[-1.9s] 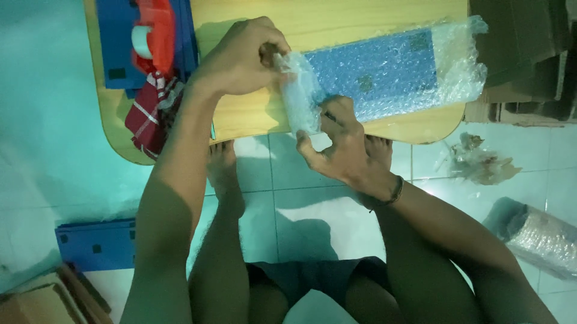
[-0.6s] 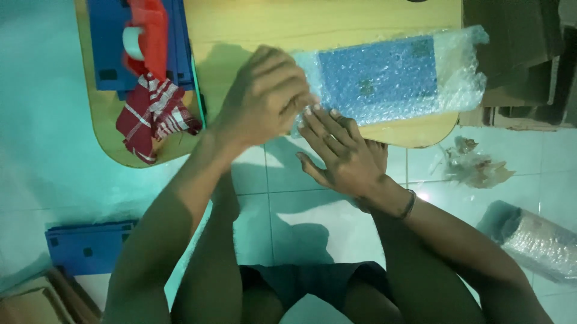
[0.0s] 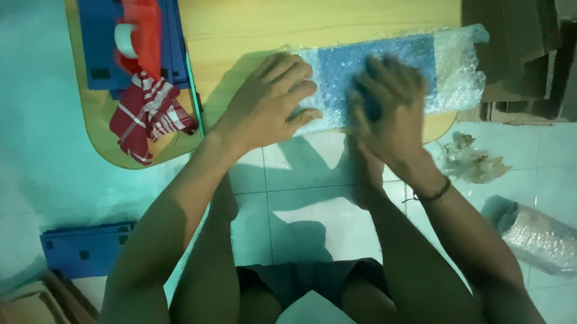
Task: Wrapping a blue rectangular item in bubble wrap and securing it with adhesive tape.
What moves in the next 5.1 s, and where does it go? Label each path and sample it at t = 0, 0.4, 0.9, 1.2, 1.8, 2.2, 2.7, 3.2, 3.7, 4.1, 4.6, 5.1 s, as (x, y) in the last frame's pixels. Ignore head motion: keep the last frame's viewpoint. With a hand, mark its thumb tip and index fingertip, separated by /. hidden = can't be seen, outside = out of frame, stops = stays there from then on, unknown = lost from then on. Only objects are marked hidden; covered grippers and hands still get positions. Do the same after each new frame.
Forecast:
blue rectangular item in bubble wrap: (379, 79) (375, 79) (379, 83) (382, 82) (385, 81) (385, 83) (391, 77) stops
red tape dispenser: (139, 36) (139, 36) (139, 36) (139, 36) (195, 19) (327, 90) (332, 96) (329, 100) (330, 96) stops
left hand: (318, 113)/(309, 93) (319, 111)/(313, 86) (278, 75)/(296, 60) (151, 16)/outside (227, 41)/(199, 2) (321, 121)/(326, 77) (315, 117)/(332, 81) (313, 118)/(329, 84) (317, 119)/(329, 77) (317, 118)/(329, 75) (313, 117)/(329, 76) (321, 120)/(329, 76)
right hand: (353, 97)/(356, 78) (343, 102)/(352, 83) (310, 128)/(352, 86) (312, 126)/(352, 86) (312, 123)/(352, 84) (316, 130)/(360, 73) (344, 105)/(350, 81) (355, 109)/(358, 100) (369, 102)/(366, 97) (380, 96)/(372, 98) (371, 98)/(368, 98) (368, 97)/(364, 103)

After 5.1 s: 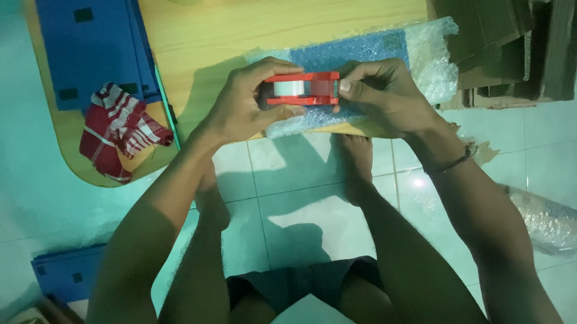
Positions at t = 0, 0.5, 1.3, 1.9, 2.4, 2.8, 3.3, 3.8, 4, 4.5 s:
blue rectangular item in bubble wrap: (353, 67) (353, 67) (353, 67) (344, 76) (345, 73) (350, 74) (349, 72) (349, 71) (346, 69) (345, 69)
red tape dispenser: (302, 88) (302, 90) (279, 56) (209, 19) (204, 39) stops
left hand: (298, 116)/(300, 72) (295, 116)/(299, 74) (270, 80)/(275, 52) (223, 29)/(198, 0) (300, 88)/(302, 52) (305, 72)/(296, 81) (291, 101)/(289, 96) (294, 103)/(290, 99) stops
right hand: (341, 90)/(338, 96) (341, 93)/(341, 99) (310, 119)/(354, 59) (290, 127)/(322, 69) (290, 127)/(315, 72) (289, 128)/(312, 68) (291, 129)/(304, 88) (292, 130)/(306, 92) (312, 106)/(312, 82) (306, 105)/(316, 102)

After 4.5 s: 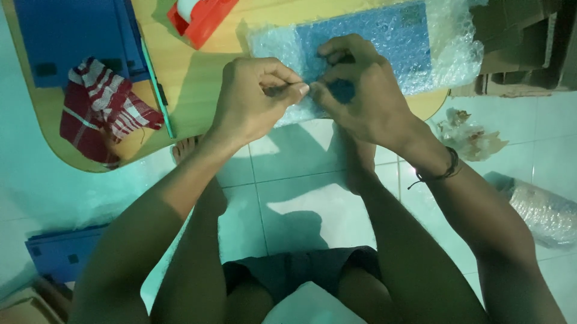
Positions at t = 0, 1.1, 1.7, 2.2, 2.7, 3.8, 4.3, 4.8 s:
blue rectangular item in bubble wrap: (366, 52) (368, 55) (371, 55) (371, 55) (371, 60) (374, 62) (371, 65) (371, 65)
left hand: (301, 92)/(299, 87) (278, 69)/(273, 73) (300, 95)/(294, 89) (300, 98)/(300, 88) (301, 99)/(307, 86) (299, 99)/(308, 89) (298, 96)/(311, 71) (281, 78)/(283, 66)
right hand: (316, 92)/(327, 89) (321, 89)/(325, 84) (318, 87)/(328, 84) (317, 93)/(327, 95) (329, 88)/(336, 86) (329, 93)/(340, 63) (319, 94)/(343, 51) (319, 95)/(333, 55)

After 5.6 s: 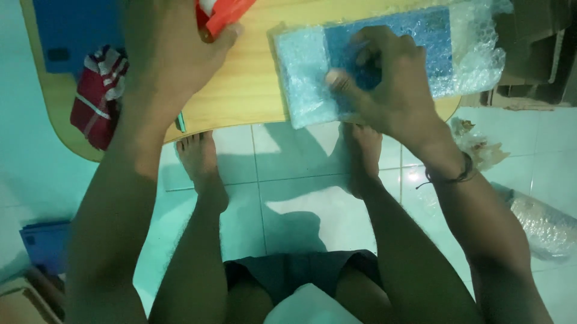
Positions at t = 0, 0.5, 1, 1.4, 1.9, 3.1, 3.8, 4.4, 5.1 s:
red tape dispenser: (222, 13) (312, 29) (307, 36) (314, 41) (321, 47) (321, 57) (327, 67) outside (235, 14)
left hand: (232, 22)/(208, 6) (280, 35)/outside (272, 35)/(289, 8) (277, 44)/outside (282, 50)/(300, 2) (281, 57)/(304, 9) (293, 77)/(310, 23) (217, 23)/outside (223, 38)/outside
right hand: (328, 83)/(357, 39) (316, 45)/(338, 4) (336, 61)/(348, 58) (374, 73)/(377, 78) (381, 78)/(386, 83) (378, 87)/(400, 99) (380, 92)/(405, 101) (418, 87)/(418, 85) (343, 73)/(337, 69)

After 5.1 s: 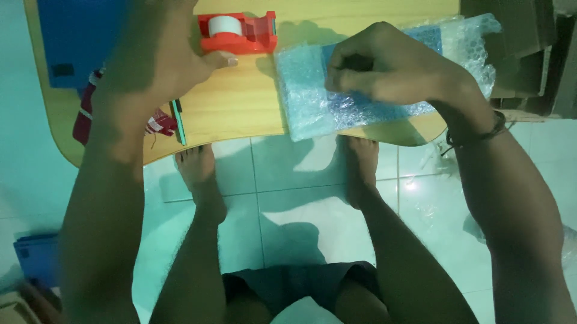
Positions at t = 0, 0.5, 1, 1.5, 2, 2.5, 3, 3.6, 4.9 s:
blue rectangular item in bubble wrap: (386, 79) (386, 79) (382, 77) (382, 77) (384, 79) (384, 79) (389, 79) (392, 82) (377, 102)
left hand: (226, 55)/outside (292, 77)/(303, 50) (289, 86)/(306, 78) (295, 92)/(303, 85) (289, 89)/(306, 84) (290, 89)/(320, 66) (301, 89)/(304, 68) (315, 93)/(322, 60) (386, 43)/(449, 14)
right hand: (341, 87)/(335, 83) (331, 90)/(331, 85) (341, 82)/(332, 69) (337, 79)/(346, 69) (343, 80)/(366, 47) (341, 79)/(361, 51) (443, 65)/(466, 81) (465, 95)/(458, 111) (424, 102)/(439, 80)

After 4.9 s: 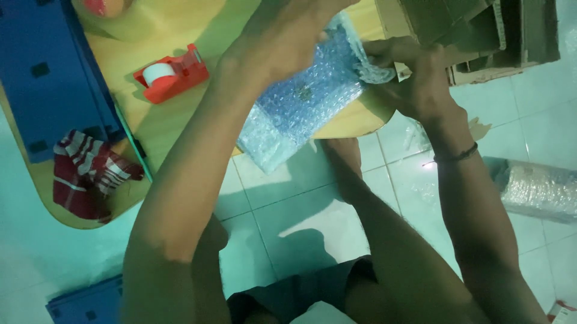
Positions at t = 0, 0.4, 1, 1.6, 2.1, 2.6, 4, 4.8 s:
blue rectangular item in bubble wrap: (308, 95) (303, 103) (299, 98) (296, 93) (301, 94) (289, 94) (281, 105) (284, 100)
red tape dispenser: (171, 76) (171, 76) (171, 76) (171, 76) (171, 76) (171, 76) (343, 76) (342, 76)
left hand: (307, 38)/outside (288, 51)/(339, 16) (285, 61)/(319, 37) (289, 64)/(323, 36) (291, 60)/(324, 35) (188, 52)/outside (325, 96)/(327, 64) (327, 96)/(327, 61)
right hand: (369, 82)/(373, 58) (361, 100)/(373, 78) (361, 92)/(363, 72) (358, 96)/(359, 67) (364, 88)/(367, 81) (354, 96)/(347, 53) (356, 103)/(345, 14) (373, 86)/(376, 67)

